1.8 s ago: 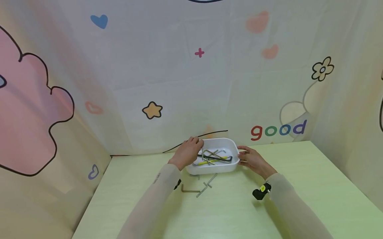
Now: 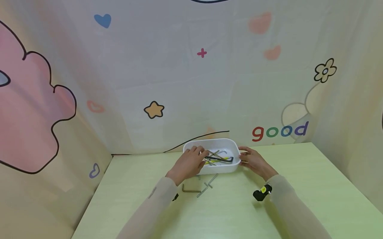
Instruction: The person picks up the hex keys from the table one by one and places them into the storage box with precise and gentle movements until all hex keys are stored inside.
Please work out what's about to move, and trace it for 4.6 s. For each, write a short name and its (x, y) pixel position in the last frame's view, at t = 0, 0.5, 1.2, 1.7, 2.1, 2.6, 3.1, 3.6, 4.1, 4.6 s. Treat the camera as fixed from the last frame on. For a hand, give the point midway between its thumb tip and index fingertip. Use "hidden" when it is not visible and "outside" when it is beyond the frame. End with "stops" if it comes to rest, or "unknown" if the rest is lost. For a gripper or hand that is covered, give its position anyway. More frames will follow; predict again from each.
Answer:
left hand: (208, 156) (207, 163) (203, 175) (199, 180) (198, 182) (198, 185) (197, 185) (197, 185) (199, 181) (197, 177)

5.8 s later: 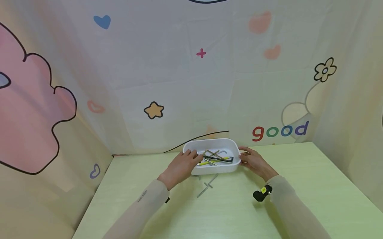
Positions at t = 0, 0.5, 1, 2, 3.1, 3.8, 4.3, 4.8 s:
left hand: (198, 160) (202, 152) (202, 148) (206, 147) (210, 148) (208, 151) (207, 155) (206, 160)

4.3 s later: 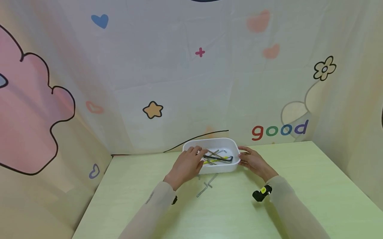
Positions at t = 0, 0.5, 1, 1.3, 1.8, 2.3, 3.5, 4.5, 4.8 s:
left hand: (207, 154) (205, 160) (207, 171) (209, 176) (207, 182) (206, 184) (207, 187) (203, 187) (203, 187)

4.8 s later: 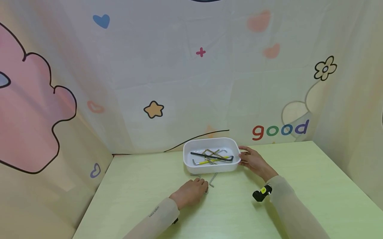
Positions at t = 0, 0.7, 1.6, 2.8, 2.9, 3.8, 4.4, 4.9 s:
long silver hex key: (206, 193) (207, 187) (206, 182) hidden hidden hidden hidden hidden
left hand: (203, 187) (204, 183) (204, 178) (203, 169) (203, 168) (203, 156) (206, 151) (206, 150)

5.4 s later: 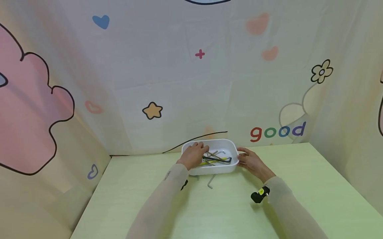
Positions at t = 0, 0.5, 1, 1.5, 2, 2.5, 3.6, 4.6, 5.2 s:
gray steel hex key: (211, 181) (211, 181) (211, 181) (211, 181) (211, 181) (211, 181) hidden hidden (215, 189)
left hand: (206, 151) (208, 150) (206, 151) (206, 154) (208, 160) (209, 167) (215, 180) (214, 180) (211, 183)

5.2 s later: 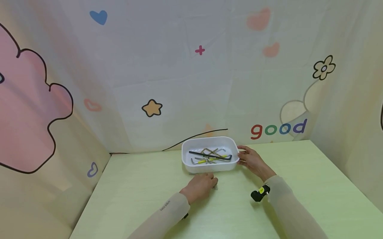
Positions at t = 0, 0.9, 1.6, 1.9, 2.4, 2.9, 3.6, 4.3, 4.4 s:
gray steel hex key: (215, 187) (215, 186) (210, 183) (207, 180) (204, 172) hidden hidden (206, 146) (206, 146)
left hand: (211, 181) (212, 179) (208, 176) (204, 173) (201, 167) (198, 159) (200, 149) (204, 145) (205, 145)

